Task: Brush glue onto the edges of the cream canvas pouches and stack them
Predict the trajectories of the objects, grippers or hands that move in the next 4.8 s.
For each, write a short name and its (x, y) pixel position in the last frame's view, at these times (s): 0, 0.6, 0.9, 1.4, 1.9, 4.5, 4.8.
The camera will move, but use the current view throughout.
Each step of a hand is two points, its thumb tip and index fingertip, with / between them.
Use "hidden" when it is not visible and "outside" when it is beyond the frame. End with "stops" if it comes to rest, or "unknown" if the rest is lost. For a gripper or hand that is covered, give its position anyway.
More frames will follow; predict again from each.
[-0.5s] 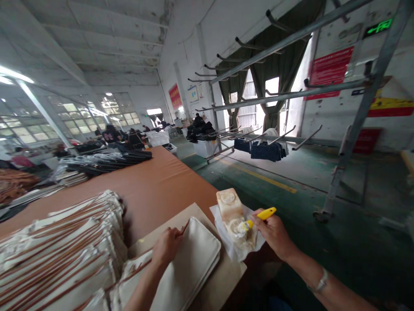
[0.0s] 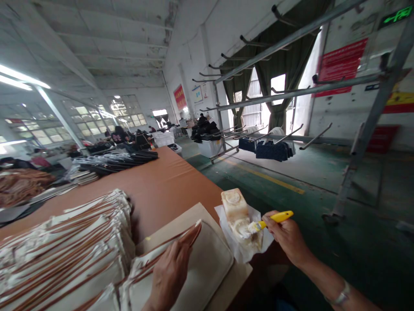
yellow-handled glue brush: (267, 223) (250, 218) (252, 226) (264, 234) (240, 225) (310, 229) (270, 241)
cream canvas pouch with brown trim: (191, 268) (194, 261) (195, 262) (192, 267) (197, 275) hidden (185, 277)
left hand: (188, 252)/(192, 241) (197, 226)/(196, 230) (196, 231)/(193, 235) (198, 231)/(197, 238) (206, 248)/(211, 239) unknown
right hand: (265, 217)/(263, 221) (246, 218)/(247, 222) (250, 228)/(248, 230) (258, 231)/(256, 233) (241, 217)/(240, 224) (310, 210)/(312, 221) (274, 222)/(274, 230)

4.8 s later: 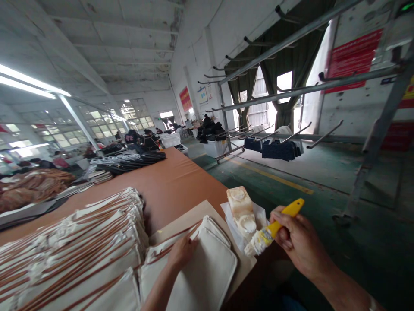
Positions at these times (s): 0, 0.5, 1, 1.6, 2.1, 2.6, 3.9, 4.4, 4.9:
yellow-handled glue brush: (272, 230) (243, 216) (241, 218) (244, 224) (249, 233) (267, 229) (268, 235) (271, 235) (250, 223)
cream canvas pouch with brown trim: (194, 266) (210, 270) (218, 280) (222, 291) (226, 301) outside (129, 279) stops
cream canvas pouch with brown trim: hidden (186, 272) (186, 272) (186, 272) (186, 272) (186, 272) (196, 255) (201, 253) (216, 269)
left hand: (199, 237)/(194, 248) (211, 245)/(210, 246) (218, 261)/(220, 259) unknown
right hand: (275, 213)/(276, 221) (245, 204)/(248, 214) (236, 209)/(239, 219) (243, 207)/(248, 217) (247, 221)/(254, 231) (264, 215)/(264, 219) (270, 217)/(269, 228) (274, 218)/(273, 229) (246, 214)/(247, 224)

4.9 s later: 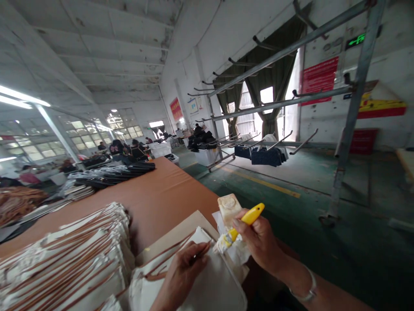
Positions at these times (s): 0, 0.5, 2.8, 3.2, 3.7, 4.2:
yellow-handled glue brush: (237, 229) (232, 236) (253, 234) (262, 227) (242, 243) (250, 245)
cream canvas pouch with brown trim: (207, 283) (215, 293) hidden (176, 300) (202, 305) outside
left hand: (209, 258)/(212, 257) (218, 271)/(220, 274) unknown
right hand: (233, 221)/(235, 231) (232, 226)/(235, 236) (249, 236)/(248, 238) (259, 222)/(261, 228) (237, 230)/(238, 235) (248, 235)/(249, 236)

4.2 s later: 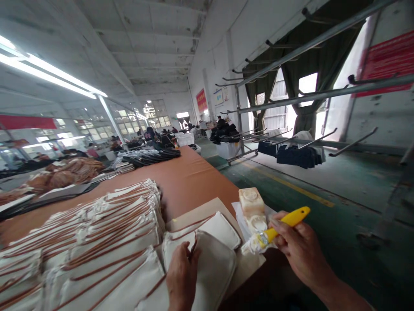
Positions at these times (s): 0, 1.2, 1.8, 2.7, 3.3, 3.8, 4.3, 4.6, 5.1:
yellow-handled glue brush: (274, 232) (266, 224) (233, 231) (245, 238) (248, 246) (263, 249) (272, 242) (287, 234) (295, 236)
cream canvas pouch with brown trim: (208, 272) (215, 271) (226, 287) (231, 290) (228, 296) (205, 306) outside (150, 252) (150, 252)
cream canvas pouch with brown trim: (210, 231) (210, 231) (210, 231) (210, 231) (210, 231) (210, 231) (210, 231) (210, 231) (216, 223)
left hand: (197, 250)/(190, 246) (208, 246)/(206, 251) (220, 258)/(218, 265) (223, 282)/(227, 279) (216, 288)/(224, 279) (179, 286)/(178, 293) (131, 288)/(127, 287) (170, 253)/(174, 248) (215, 218)/(211, 219)
right hand: (274, 223)/(273, 225) (266, 214)/(267, 220) (232, 221)/(235, 228) (242, 229)/(248, 237) (238, 241)/(247, 253) (258, 232)/(259, 237) (272, 226)/(273, 233) (285, 219)/(284, 226) (295, 220)/(294, 229)

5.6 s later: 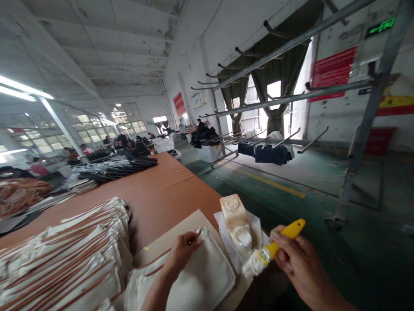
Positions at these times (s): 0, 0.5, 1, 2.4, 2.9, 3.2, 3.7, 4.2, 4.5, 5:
yellow-handled glue brush: (273, 249) (244, 255) (263, 248) (293, 236) (264, 260) (264, 260) (244, 248) (255, 258) (255, 257) (247, 261)
cream canvas pouch with brown trim: (197, 275) outside hidden hidden outside outside outside outside outside outside
left hand: (203, 240)/(200, 244) (218, 283)/(216, 283) (221, 303)/(218, 303) unknown
right hand: (275, 233)/(273, 239) (243, 245)/(244, 254) (254, 239)/(255, 248) (295, 216)/(301, 231) (264, 237)/(267, 249) (264, 239)/(267, 249) (244, 234)/(248, 242) (254, 240)/(256, 245) (255, 241)/(258, 246) (248, 245)/(252, 250)

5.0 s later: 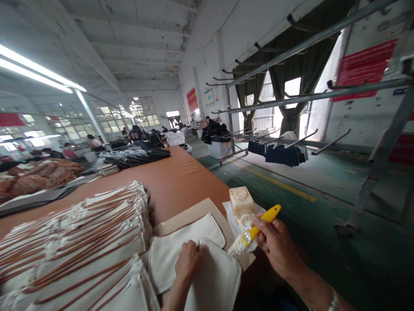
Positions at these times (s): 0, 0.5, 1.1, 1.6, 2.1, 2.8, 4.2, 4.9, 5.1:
yellow-handled glue brush: (253, 232) (242, 227) (236, 237) (245, 230) (243, 243) (264, 235) (260, 210) (266, 222) (269, 217)
cream canvas pouch with brown trim: (212, 278) (220, 280) (236, 291) (247, 304) outside outside (131, 266) stops
cream canvas pouch with brown trim: (178, 242) (178, 242) (178, 242) (178, 242) (178, 242) (178, 242) (196, 242) (213, 239) (221, 257)
left hand: (202, 248)/(198, 251) (214, 255)/(212, 259) (229, 267)/(225, 268) (230, 278)/(226, 284) (231, 283)/(223, 293) (133, 287)/outside (208, 217)/(205, 215) (210, 223)/(209, 226) (213, 233)/(212, 233)
right hand: (254, 219)/(257, 225) (242, 214)/(244, 223) (234, 228)/(237, 236) (242, 218)/(247, 227) (242, 225)/(247, 234) (261, 223)/(268, 235) (256, 210)/(256, 214) (262, 225)/(258, 227) (263, 215)/(262, 221)

